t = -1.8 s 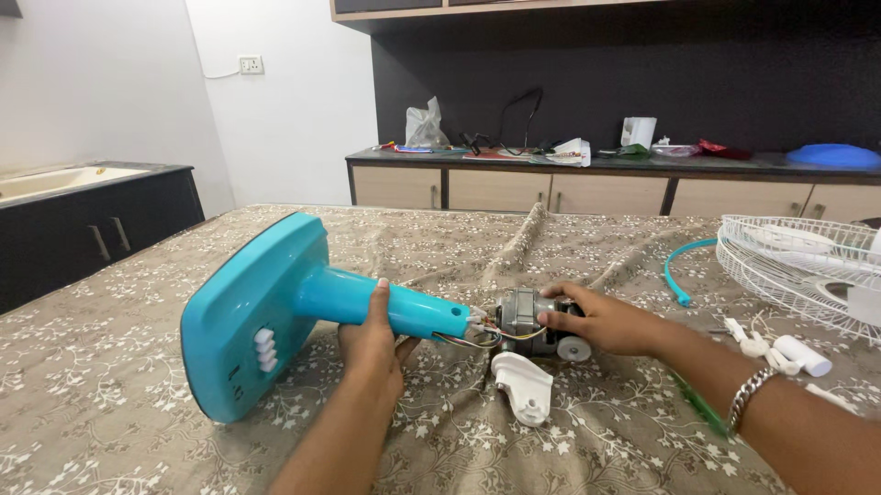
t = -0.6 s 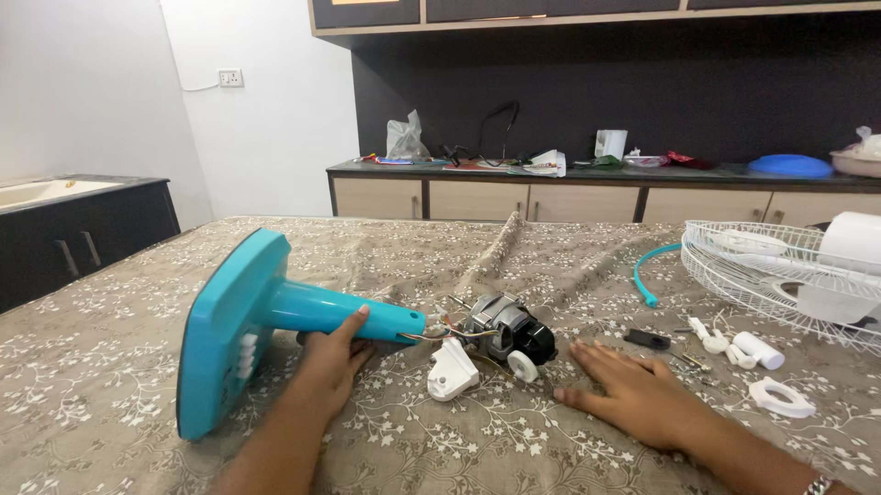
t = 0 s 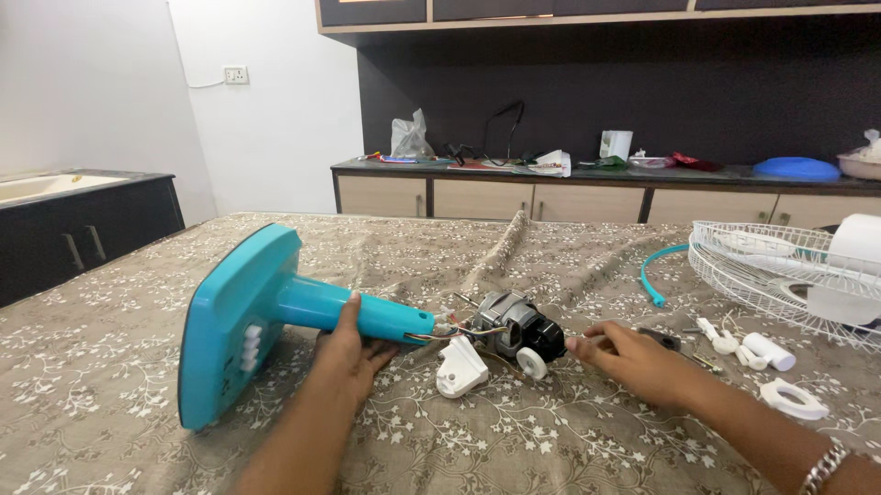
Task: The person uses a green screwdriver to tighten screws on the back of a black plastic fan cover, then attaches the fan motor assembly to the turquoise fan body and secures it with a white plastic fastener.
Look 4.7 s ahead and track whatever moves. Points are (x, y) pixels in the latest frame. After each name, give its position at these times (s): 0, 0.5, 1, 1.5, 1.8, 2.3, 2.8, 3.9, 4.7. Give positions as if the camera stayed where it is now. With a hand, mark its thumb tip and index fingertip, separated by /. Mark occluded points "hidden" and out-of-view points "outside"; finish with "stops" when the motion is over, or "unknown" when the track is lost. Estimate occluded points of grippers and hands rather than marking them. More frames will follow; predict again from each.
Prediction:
left hand: (356, 296)/(357, 308) (356, 297)/(357, 302) (361, 304)/(361, 310) (461, 304)/(430, 282) (557, 387)/(515, 296) (529, 400)/(524, 308) (418, 368)/(392, 350) (519, 393)/(497, 341) (506, 393)/(498, 347)
right hand: (572, 339)/(587, 336) (500, 298)/(524, 295) (509, 304)/(509, 333) (565, 306)/(547, 323) (572, 341)/(559, 350) (559, 340)/(555, 344) (497, 375)/(539, 297) (544, 377)/(531, 352) (542, 379)/(539, 363)

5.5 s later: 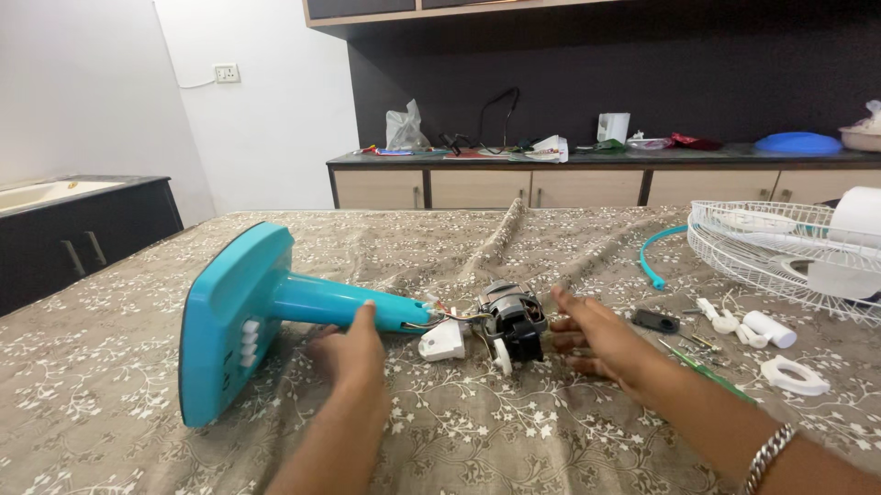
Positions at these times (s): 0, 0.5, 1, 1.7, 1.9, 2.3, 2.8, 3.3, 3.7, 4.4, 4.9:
fan motor assembly with black cover: (512, 322) (515, 321) (526, 328) (528, 325) (524, 325) (525, 325) (526, 323) (522, 320) (512, 302) (517, 303) (519, 306)
left hand: (370, 303)/(334, 328) (365, 303)/(354, 312) (542, 375)/(527, 282) (541, 385)/(517, 289) (537, 386)/(515, 289) (538, 385)/(514, 288) (527, 384)/(516, 287) (523, 372)/(503, 290) (514, 343)/(493, 301) (513, 324)/(497, 296) (514, 338)/(499, 299)
right hand: (559, 291)/(555, 318) (512, 290)/(517, 283) (609, 305)/(609, 299) (695, 344)/(698, 340) (703, 342)/(705, 337) (719, 367)/(726, 365) (700, 337)/(712, 343) (554, 333)/(561, 329) (523, 301)/(519, 291) (515, 286)/(518, 278) (517, 291)/(514, 280)

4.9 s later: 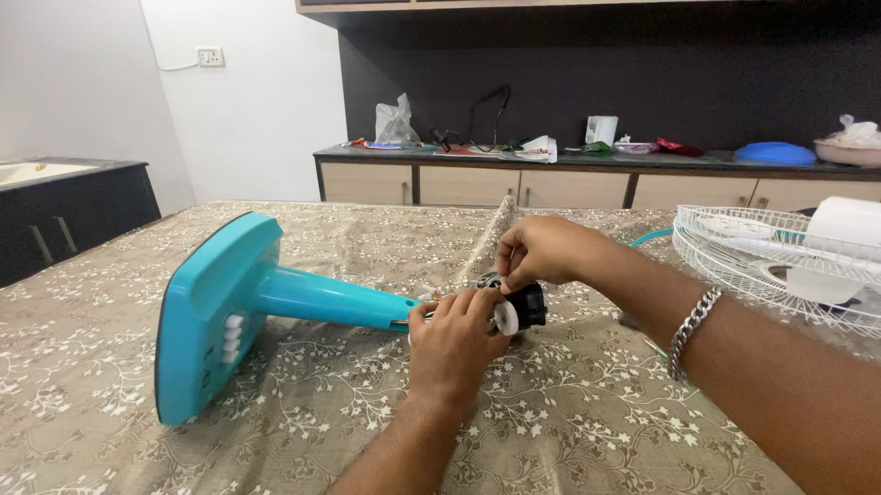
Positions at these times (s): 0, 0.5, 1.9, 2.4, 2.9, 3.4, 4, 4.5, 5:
green screwdriver: (703, 381) (703, 381) (703, 381) (703, 381) (703, 381) (688, 368) (590, 223) (538, 250) (534, 253)
left hand: (507, 336)/(494, 296) (510, 343)/(500, 298) (511, 341)/(474, 261) (501, 342)/(479, 275) (502, 344)/(476, 270) (497, 339)/(462, 269) (500, 339)/(471, 274) stops
right hand: (511, 289)/(508, 278) (513, 291)/(500, 272) (507, 329)/(512, 258) (516, 346)/(521, 268) (625, 328)/(658, 321) (706, 385)/(716, 385) (599, 222)/(587, 215) (535, 260)/(543, 248) (530, 268)/(538, 248)

